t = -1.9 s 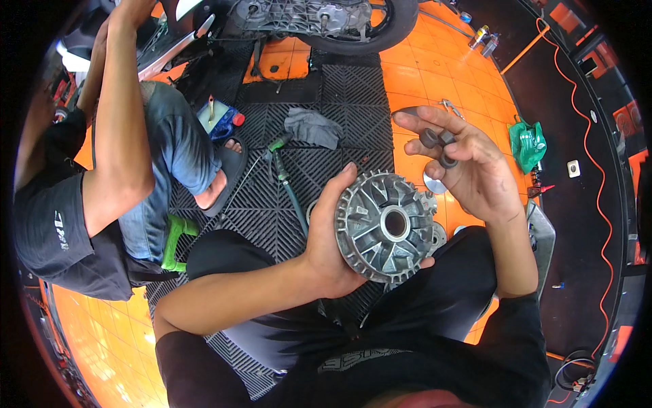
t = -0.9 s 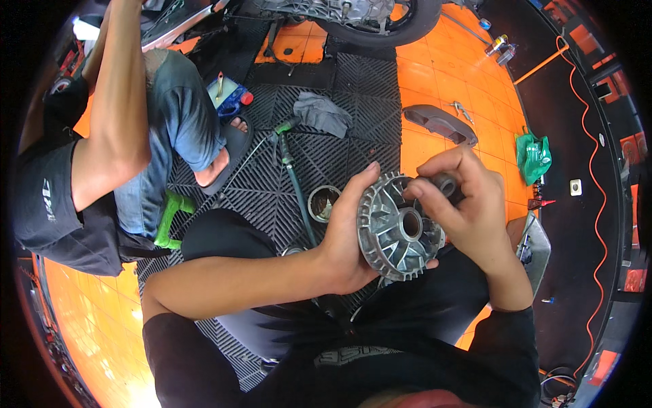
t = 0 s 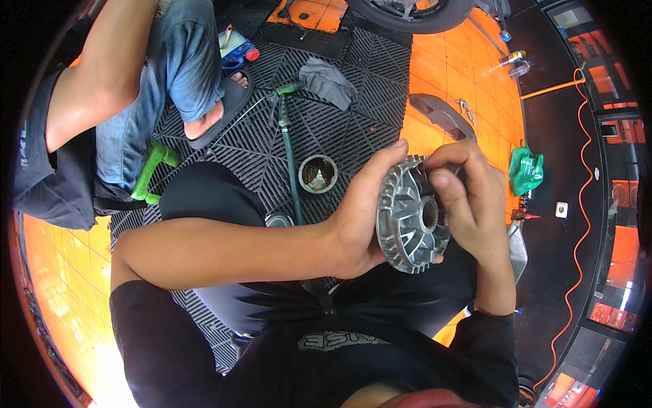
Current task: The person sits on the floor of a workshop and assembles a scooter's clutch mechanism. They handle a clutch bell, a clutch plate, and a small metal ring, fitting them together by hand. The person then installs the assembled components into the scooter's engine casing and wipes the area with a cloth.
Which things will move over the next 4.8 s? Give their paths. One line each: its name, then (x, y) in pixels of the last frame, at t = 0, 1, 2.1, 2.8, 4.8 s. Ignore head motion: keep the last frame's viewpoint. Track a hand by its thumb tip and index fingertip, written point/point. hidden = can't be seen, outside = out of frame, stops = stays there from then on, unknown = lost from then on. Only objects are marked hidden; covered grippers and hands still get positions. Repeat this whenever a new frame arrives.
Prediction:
finned metal variator pulley: (413, 214) (407, 204) (408, 201) (407, 199) (360, 173)
bunch of dark roller weights: (448, 173) (414, 213) (459, 188) (419, 214) (356, 189)
left hand: (398, 142)/(441, 185) (389, 131)/(440, 172) (383, 127)/(442, 157) (380, 129)/(434, 166) (327, 113)/(402, 139)
right hand: (428, 174)/(434, 165) (406, 239)/(421, 201) (467, 197)/(464, 164) (431, 226)/(430, 189) (439, 166)/(434, 167)

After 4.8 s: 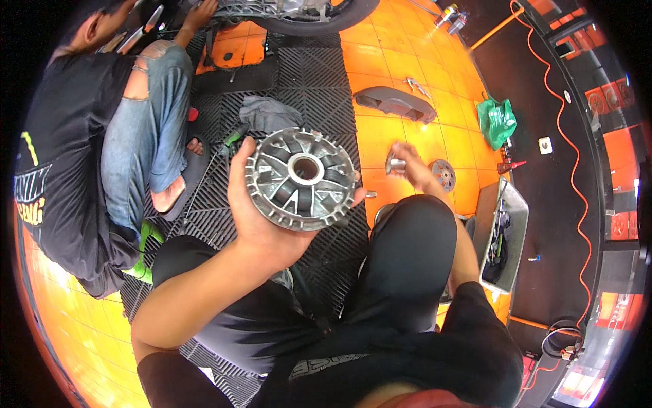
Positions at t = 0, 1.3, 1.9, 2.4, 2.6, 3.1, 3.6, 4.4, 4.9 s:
finned metal variator pulley: (301, 180) (297, 159) (292, 161) (292, 163) (284, 152) (309, 177) (324, 165) (304, 86) (309, 84)
grey notched ramp plate: hidden (323, 150) (315, 155) (314, 160) (346, 133) (356, 119) (341, 106) (312, 82) (315, 76)
left hand: (254, 141)/(328, 136) (233, 113)/(311, 95) (229, 115)/(307, 99) (232, 112)/(307, 97) (235, 102)/(308, 85) (260, 96)/(346, 95) (272, 86)/(349, 86) (243, 54)/(323, 43) (255, 50)/(325, 45)
right hand: (399, 146)/(397, 149) (347, 214)/(348, 110) (345, 217)/(337, 115) (343, 219)/(338, 118) (368, 208)/(370, 88) (377, 191)/(389, 78) (366, 176)/(370, 72) (336, 125)/(324, 56) (348, 110)/(323, 54)

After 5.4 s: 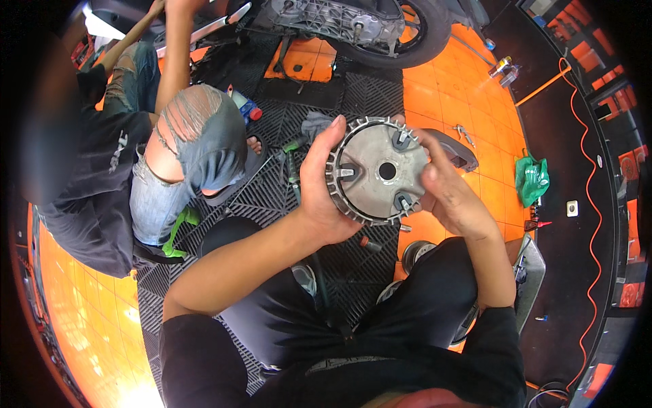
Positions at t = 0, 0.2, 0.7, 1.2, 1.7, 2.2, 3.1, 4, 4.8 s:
finned metal variator pulley: (377, 171) (386, 163) (390, 177) (448, 150) (430, 196) (398, 177) (377, 164) (330, 132) (329, 132)
grey notched ramp plate: (383, 172) (392, 165) (392, 181) (446, 160) hidden hidden hidden hidden hidden
shiny cylindrical metal sleeve: (405, 228) (405, 228) (405, 228) (405, 228) (405, 228) (405, 228) (439, 159) (346, 186) (337, 181)
left hand: (337, 115)/(403, 124) (354, 109)/(392, 120) (389, 162)/(387, 125) (358, 118)/(386, 137) (381, 140)/(418, 182) (393, 167)/(398, 159) (365, 156)/(379, 152) (305, 127)/(321, 131) (309, 131)/(323, 135)
right hand: (431, 157)/(406, 131) (420, 150)/(398, 137) (401, 179)/(398, 151) (461, 168)/(467, 124) (433, 206)/(442, 186) (438, 193)/(441, 168) (439, 176)/(435, 150) (363, 258)/(345, 229) (361, 230)/(353, 218)

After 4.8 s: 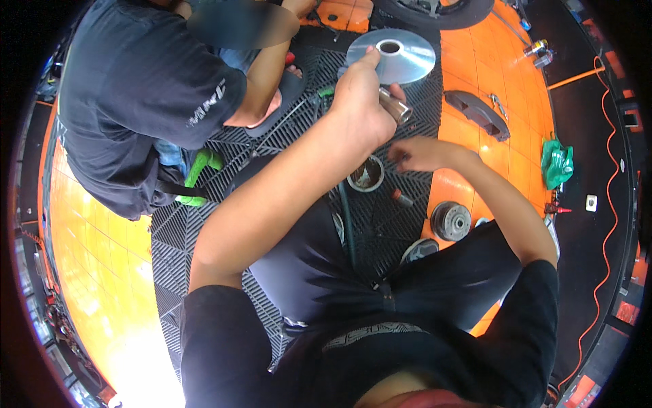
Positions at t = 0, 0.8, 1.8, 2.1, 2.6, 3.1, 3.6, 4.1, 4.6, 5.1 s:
finned metal variator pulley: (391, 56) (399, 55) (402, 55) (402, 66) (404, 69) (403, 73) (403, 71) (401, 70) (401, 69) (398, 77)
shiny cylindrical metal sleeve: (395, 106) (409, 110) (508, 88) (528, 95) (522, 97) (501, 94) (514, 84) (499, 89) (501, 91) (508, 84)
left hand: (371, 52)/(383, 59) (374, 52)/(400, 60) (380, 49)/(393, 55) (381, 59)/(393, 64) (383, 61)/(395, 67) (383, 65)/(393, 69) (384, 63)/(392, 68) (382, 63)/(393, 67) (380, 62)/(393, 68) (379, 70)/(388, 75)
right hand: (403, 170)/(395, 158) (421, 138)/(410, 100) (510, 98)/(492, 84) (527, 108)/(503, 80) (524, 84)/(498, 87) (504, 90)/(481, 79) (513, 81)/(484, 74) (496, 74)/(480, 85) (497, 71)/(482, 83) (495, 82)/(480, 73)

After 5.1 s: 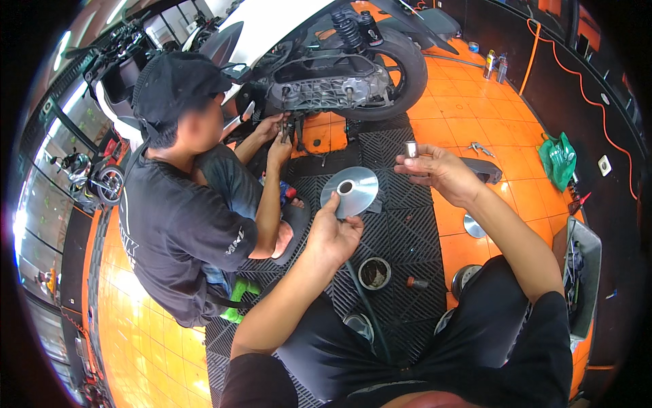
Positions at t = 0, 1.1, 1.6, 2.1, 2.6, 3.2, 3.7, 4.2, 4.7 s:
finned metal variator pulley: (349, 192) (349, 192) (349, 188) (350, 191) (351, 192) (351, 193) (354, 193) (360, 197) (370, 199)
shiny cylindrical metal sleeve: (412, 153) (405, 171) (410, 148) (412, 155) (405, 158) (406, 161) (406, 164) (401, 164) (402, 168)
left hand: (334, 193)/(343, 193) (333, 192)/(343, 193) (334, 189)/(340, 189) (333, 192)/(343, 192) (336, 193)/(343, 191) (336, 193)/(344, 192) (339, 193)/(346, 192) (344, 196)/(353, 196) (355, 198)/(365, 197)
right hand: (410, 156)/(405, 153) (407, 157)/(406, 167) (411, 149)/(407, 153) (407, 155)/(407, 155) (406, 153)/(408, 156) (405, 160)/(402, 153) (405, 162)/(402, 159) (405, 168)/(403, 160) (401, 172)/(397, 162)

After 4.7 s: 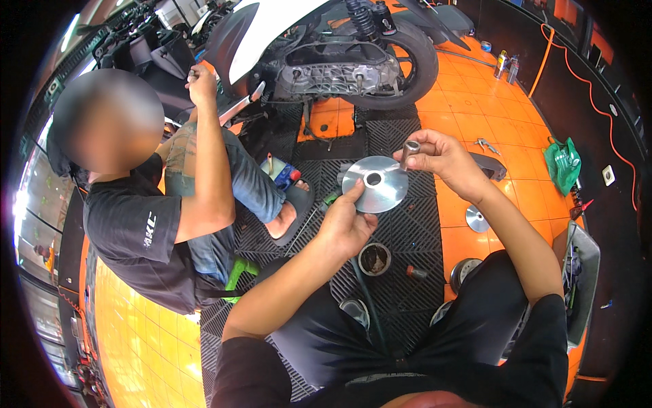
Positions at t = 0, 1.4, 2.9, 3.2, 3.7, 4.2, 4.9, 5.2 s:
finned metal variator pulley: (375, 184) (389, 196) (345, 162) (351, 173) (346, 168) (329, 154) (310, 185) (329, 181)
shiny cylindrical metal sleeve: (410, 154) (393, 191) (342, 148) (352, 160) (347, 154) (330, 143) (306, 181) (325, 178)
left hand: (360, 181)/(370, 181) (377, 190)/(382, 188) (326, 157)/(336, 157) (331, 169)/(345, 173) (328, 163)/(344, 165) (316, 153)/(327, 154) (296, 186)/(305, 186) (312, 181)/(322, 181)
right hand: (408, 158)/(405, 149) (403, 199)/(398, 181) (410, 271)/(392, 254) (407, 271)/(392, 256) (397, 237)/(391, 223) (381, 119)/(389, 116) (356, 86)/(361, 87) (359, 78)/(356, 84)

